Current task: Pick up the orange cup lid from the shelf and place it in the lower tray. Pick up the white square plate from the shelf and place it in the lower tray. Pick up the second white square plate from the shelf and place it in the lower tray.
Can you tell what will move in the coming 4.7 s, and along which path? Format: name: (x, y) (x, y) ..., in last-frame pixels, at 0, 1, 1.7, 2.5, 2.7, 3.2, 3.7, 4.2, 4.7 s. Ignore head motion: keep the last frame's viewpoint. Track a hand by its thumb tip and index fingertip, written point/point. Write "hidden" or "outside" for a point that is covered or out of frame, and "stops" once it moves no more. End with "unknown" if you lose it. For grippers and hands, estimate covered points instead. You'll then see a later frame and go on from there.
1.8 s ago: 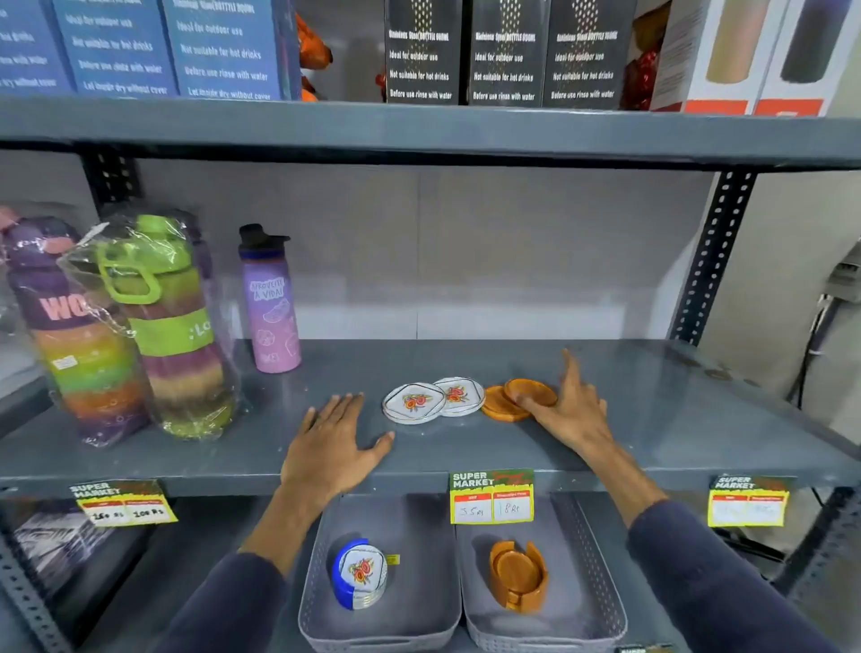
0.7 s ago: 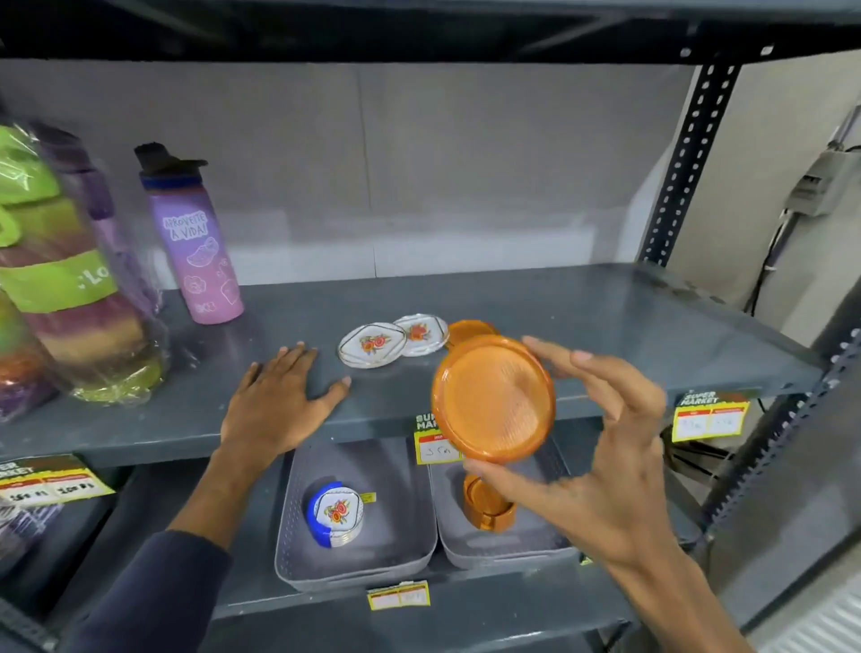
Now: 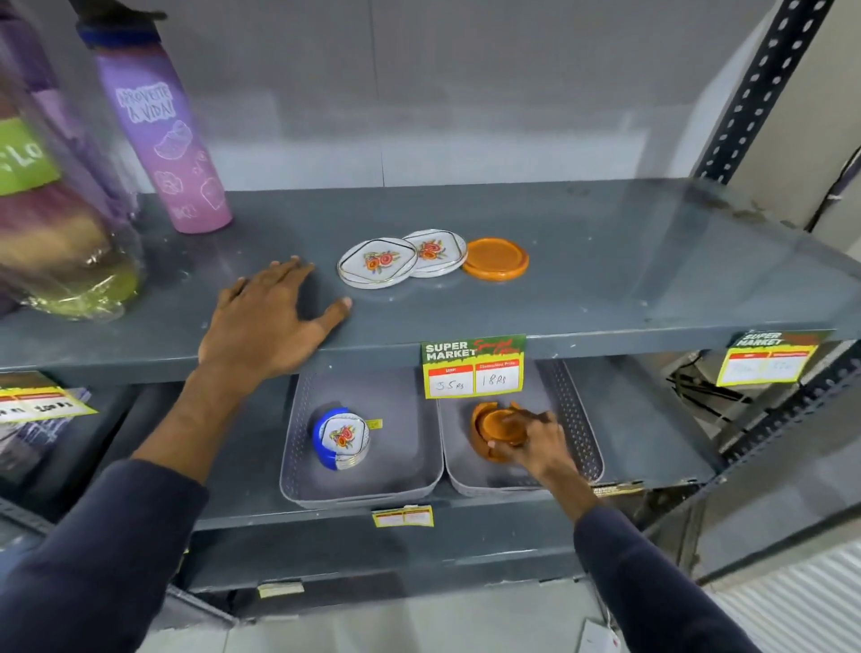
white floral plate: (377, 263) (377, 263) (375, 261) (338, 16) (357, 253) (373, 442) (357, 433) (344, 433) (334, 433)
left hand: (345, 302)/(308, 262) (348, 304)/(310, 263) (320, 296)/(308, 257) (313, 297)/(314, 274) (316, 299)/(310, 266) (318, 292)/(312, 265) stops
right hand: (484, 448)/(503, 419) (513, 416)/(514, 402) (355, 285)/(386, 181) unknown

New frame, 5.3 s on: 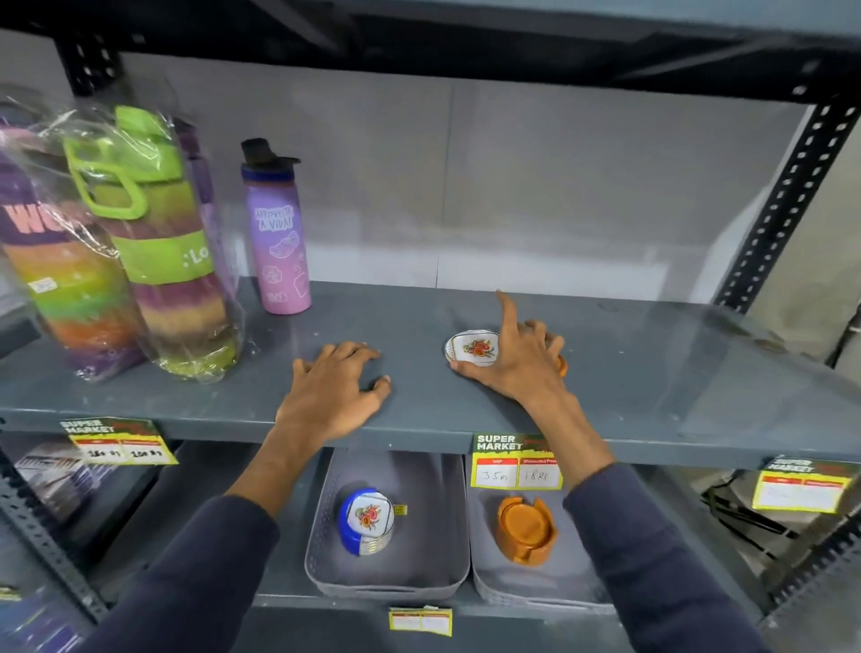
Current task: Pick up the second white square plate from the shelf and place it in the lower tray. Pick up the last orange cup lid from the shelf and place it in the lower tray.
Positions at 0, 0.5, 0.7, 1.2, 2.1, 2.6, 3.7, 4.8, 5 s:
white floral plate: (475, 349) (460, 301) (465, 312) (409, 545) (377, 512) (361, 507) (377, 516) stops
orange round lid: (561, 365) (561, 365) (561, 365) (561, 365) (561, 365) (561, 365) (561, 365) (564, 298) (595, 334)
right hand: (451, 361)/(501, 294) (416, 362)/(512, 238) (404, 409)/(565, 237) (387, 590)/(414, 505) (359, 549)/(380, 492) (330, 523)/(385, 481) (378, 452)/(397, 402) (490, 367)/(669, 242) (500, 413)/(696, 283)

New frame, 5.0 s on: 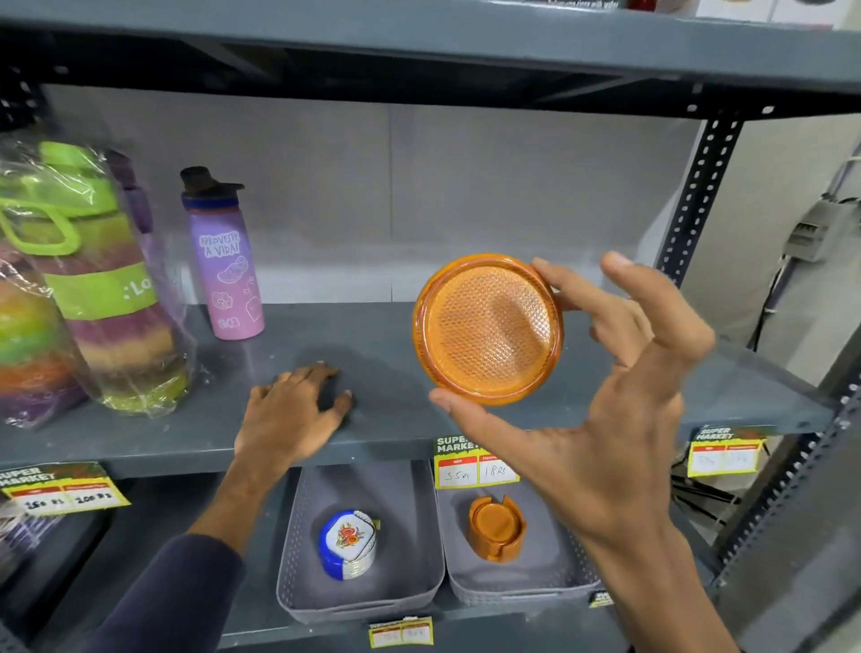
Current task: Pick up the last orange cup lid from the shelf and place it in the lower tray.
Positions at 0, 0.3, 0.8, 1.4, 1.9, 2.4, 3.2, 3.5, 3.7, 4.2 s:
orange round lid: (487, 329) (503, 471) (509, 527) (497, 512) (496, 507) (486, 511) (463, 496) stops
right hand: (441, 409)/(588, 281) (479, 530)/(549, 417) (487, 553)/(514, 511) (484, 538)/(500, 504) (485, 535)/(496, 508) (487, 567)/(493, 497) (439, 542)/(453, 522) (310, 552)/(378, 506) (308, 554)/(377, 512) (320, 565)/(366, 521)

